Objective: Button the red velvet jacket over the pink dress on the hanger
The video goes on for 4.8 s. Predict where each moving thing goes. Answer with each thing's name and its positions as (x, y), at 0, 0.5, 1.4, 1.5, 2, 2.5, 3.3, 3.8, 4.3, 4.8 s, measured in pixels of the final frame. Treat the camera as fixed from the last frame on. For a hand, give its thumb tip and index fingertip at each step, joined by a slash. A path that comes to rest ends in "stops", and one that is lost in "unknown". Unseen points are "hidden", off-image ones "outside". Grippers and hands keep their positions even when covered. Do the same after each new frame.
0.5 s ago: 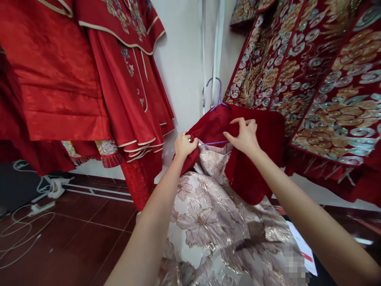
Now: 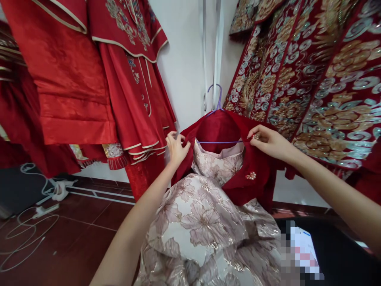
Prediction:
red velvet jacket: (238, 151) (232, 155) (230, 158) (230, 157) (230, 158) (230, 159) (229, 156) (228, 156) stops
left hand: (188, 142)/(186, 141) (210, 141)/(210, 138) (214, 146)/(215, 143) (215, 146)/(216, 143) (218, 144)/(218, 144) (219, 144)/(220, 145) (213, 163)/(206, 158) (203, 160)/(198, 155) (199, 157)/(198, 154) (197, 157)/(196, 153)
right hand: (249, 140)/(249, 137) (227, 137)/(226, 133) (221, 143)/(218, 141) (221, 142)/(218, 141) (220, 143)/(219, 140) (220, 143)/(219, 133) (237, 169)/(238, 165) (209, 162)/(206, 158) (206, 158)/(201, 153) (202, 154)/(199, 151)

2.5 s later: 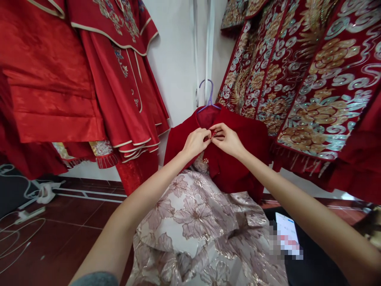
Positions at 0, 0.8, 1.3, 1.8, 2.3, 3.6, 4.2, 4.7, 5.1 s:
red velvet jacket: (221, 155) (220, 151) (219, 151) (218, 151) (217, 150) (217, 149) (219, 149) stops
left hand: (210, 140)/(211, 141) (205, 159)/(199, 154) (195, 157)/(190, 151) (191, 153)/(191, 150) (190, 153)/(188, 149) (186, 157)/(185, 152) (185, 164)/(188, 164) (193, 173)/(194, 169) (194, 176)/(196, 170)
right hand: (211, 139)/(211, 129) (227, 164)/(229, 160) (201, 158)/(198, 154) (198, 154)/(194, 149) (194, 151)/(191, 148) (195, 154)/(191, 149) (208, 178)/(209, 168) (205, 181)/(204, 174) (202, 175)/(204, 173)

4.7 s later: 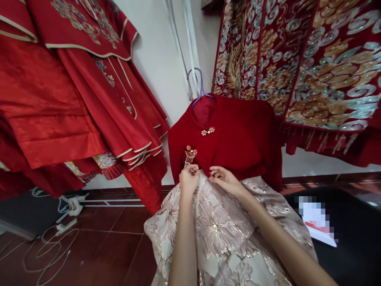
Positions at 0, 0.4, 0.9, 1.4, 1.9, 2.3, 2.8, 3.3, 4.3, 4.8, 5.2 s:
left hand: (198, 171)/(198, 167) (200, 173)/(200, 167) (203, 170)/(201, 167) (202, 171)/(202, 168) (197, 171)/(188, 164) (203, 169)/(200, 166) (215, 173)/(204, 163) (203, 172)/(202, 168) (201, 172)/(198, 171) (198, 158)/(200, 160) (194, 150)/(196, 149)
right hand: (210, 177)/(209, 169) (206, 172)/(208, 168) (206, 167)/(207, 165) (206, 167)/(206, 164) (210, 167)/(210, 162) (214, 166)/(211, 162) (210, 167)/(208, 162) (212, 170)/(209, 165) (206, 174)/(205, 169) (215, 172)/(215, 168) (217, 170)/(217, 165)

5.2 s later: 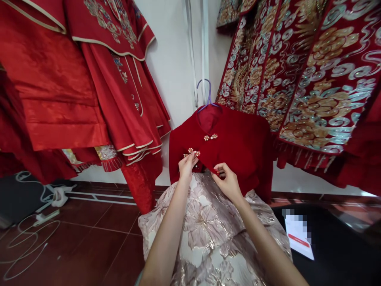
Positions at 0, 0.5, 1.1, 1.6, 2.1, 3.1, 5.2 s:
red velvet jacket: (220, 148) (222, 147) (226, 149) (227, 151) (226, 150) (226, 132) (178, 168)
pink floral dress: (208, 230) (208, 230) (208, 230) (208, 230) (208, 230) (208, 230) (210, 209)
left hand: (194, 153)/(196, 153) (198, 149)/(200, 150) (213, 138)/(215, 137) (212, 140)/(213, 137) (213, 136)/(212, 137) (186, 139)/(187, 135) (170, 139)/(169, 137)
right hand: (214, 174)/(215, 170) (213, 172)/(216, 171) (227, 172)/(232, 174) (223, 194)/(218, 187) (212, 195)/(210, 190) (228, 136)/(242, 124) unknown

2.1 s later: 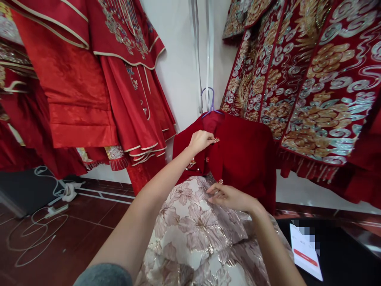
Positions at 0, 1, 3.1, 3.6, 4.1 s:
red velvet jacket: (226, 156) (227, 138) (179, 170) stops
pink floral dress: (208, 232) (208, 232) (207, 213) (211, 215) (217, 219)
left hand: (215, 141)/(214, 142) (189, 142)/(191, 139) (174, 142)/(173, 140) (187, 139)/(187, 142) (196, 141)/(195, 142)
right hand: (211, 199)/(209, 194) (230, 142)/(244, 130) unknown

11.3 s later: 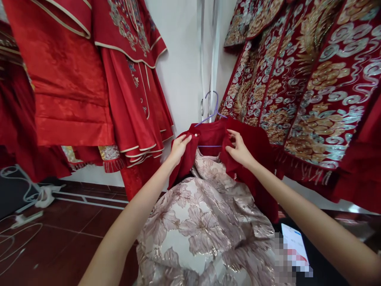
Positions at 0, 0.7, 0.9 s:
left hand: (193, 138)/(194, 138) (211, 154)/(207, 147) (212, 157)/(209, 148)
right hand: (227, 147)/(228, 133) (219, 148)/(217, 143) (219, 147)/(219, 144)

